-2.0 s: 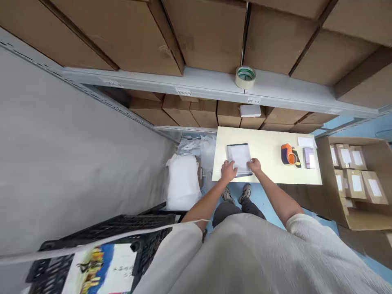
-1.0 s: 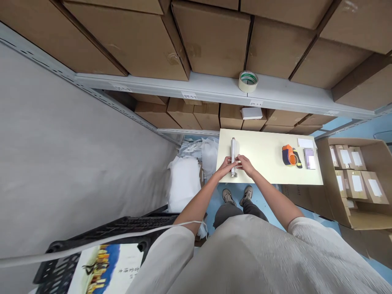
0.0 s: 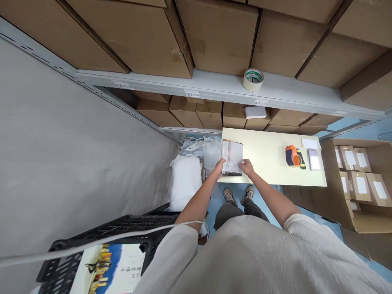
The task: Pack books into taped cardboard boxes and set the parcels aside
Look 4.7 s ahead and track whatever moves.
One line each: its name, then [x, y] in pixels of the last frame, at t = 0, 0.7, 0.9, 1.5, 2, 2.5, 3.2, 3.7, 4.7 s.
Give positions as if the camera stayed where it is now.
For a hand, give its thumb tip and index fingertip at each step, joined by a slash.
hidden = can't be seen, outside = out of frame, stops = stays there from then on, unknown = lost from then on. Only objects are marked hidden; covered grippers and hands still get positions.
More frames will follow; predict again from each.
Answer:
book wrapped in white foam: [232, 158] [248, 159] stops
black and yellow utility knife: [301, 160] [301, 160] [301, 160] [301, 160] [301, 160] [303, 156] [270, 156] [241, 154] [238, 168]
left hand: [229, 159]/[229, 160] [241, 164]/[238, 157] [239, 163]/[237, 157] [266, 169]/[268, 163] [285, 173]/[286, 167] [282, 170]/[282, 166] [251, 171]/[253, 167] [227, 168]/[229, 164] [225, 174]/[228, 166]
right hand: [240, 163]/[242, 161] [255, 167]/[258, 164] [255, 166]/[257, 164] [289, 170]/[289, 167] [298, 166]/[297, 162] [302, 163]/[301, 159] [270, 160]/[266, 156] [244, 156]/[243, 158] [240, 172]/[241, 172]

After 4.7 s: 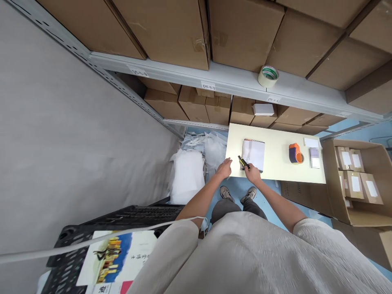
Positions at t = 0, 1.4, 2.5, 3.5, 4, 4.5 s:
book wrapped in white foam: [253, 154] [253, 154] [253, 154] [249, 152] [241, 141] [239, 138]
black and yellow utility knife: [244, 163] [303, 135] [326, 97] stops
left hand: [230, 168]/[233, 160] [248, 162]/[250, 156] [253, 162]/[252, 155] [248, 168]/[244, 152] [240, 156]/[237, 142] [238, 154]/[235, 140]
right hand: [246, 167]/[246, 166] [307, 138]/[298, 136] [293, 131]/[289, 129] [257, 156]/[256, 154] [249, 147]/[248, 144] [249, 144]/[249, 142]

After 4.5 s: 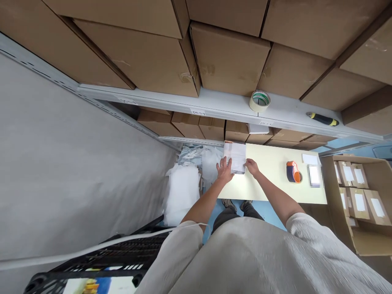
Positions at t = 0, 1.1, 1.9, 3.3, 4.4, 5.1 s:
book wrapped in white foam: [235, 157] [241, 162] stops
left hand: [234, 173]/[231, 158] [248, 198]/[244, 185] outside outside outside outside
right hand: [245, 164]/[245, 160] [261, 187]/[258, 184] outside outside outside outside

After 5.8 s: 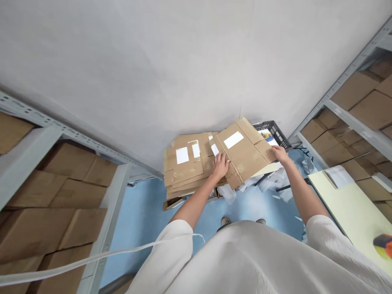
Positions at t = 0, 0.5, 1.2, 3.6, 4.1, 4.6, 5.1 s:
cardboard box with white labels: [241, 151] [256, 154] [281, 155] [335, 193] [366, 192] [388, 200] outside
left hand: [227, 161]/[226, 154] [254, 159]/[252, 152] [273, 149]/[272, 143] [332, 170]/[329, 169] [349, 169]/[346, 168] [365, 168]/[358, 169] [375, 180]/[367, 180]
right hand: [269, 149]/[268, 149] [288, 156]/[291, 152] [310, 166]/[310, 166] unknown

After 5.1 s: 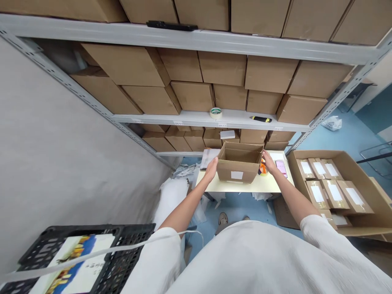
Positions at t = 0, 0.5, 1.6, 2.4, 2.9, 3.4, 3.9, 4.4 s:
left hand: [218, 157]/[219, 157] [222, 161]/[226, 160] [225, 155]/[223, 153] [225, 154]/[225, 152] [223, 156]/[223, 154] [231, 157]/[231, 154] [246, 167]/[248, 159] [247, 168]/[248, 159]
right hand: [262, 151]/[260, 149] [262, 153]/[261, 151] [258, 157]/[258, 157] [254, 160]/[255, 154] [251, 162]/[252, 156] [258, 164]/[257, 157] [256, 159]/[256, 153] [267, 169]/[267, 169]

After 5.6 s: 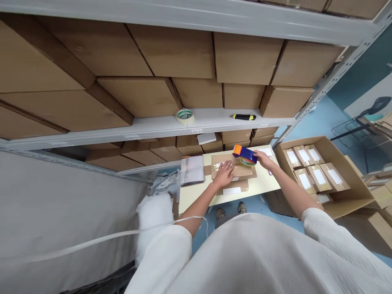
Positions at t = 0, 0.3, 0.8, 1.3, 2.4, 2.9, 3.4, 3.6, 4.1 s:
orange and blue tape dispenser: [245, 155] [243, 160] [242, 161] [245, 163] [242, 159] [238, 158] stops
left hand: [234, 174]/[236, 166] [225, 162]/[227, 158] [226, 160]/[227, 157] [230, 158]/[229, 158] [212, 164]/[206, 159] [206, 166]/[200, 162] [213, 167]/[206, 165] [213, 167]/[207, 165] [216, 170]/[216, 159]
right hand: [254, 155]/[250, 155] [248, 159]/[246, 159] [244, 165]/[244, 160] [250, 172]/[251, 164] [246, 167]/[244, 160] [238, 167]/[240, 160] [236, 167]/[239, 160] stops

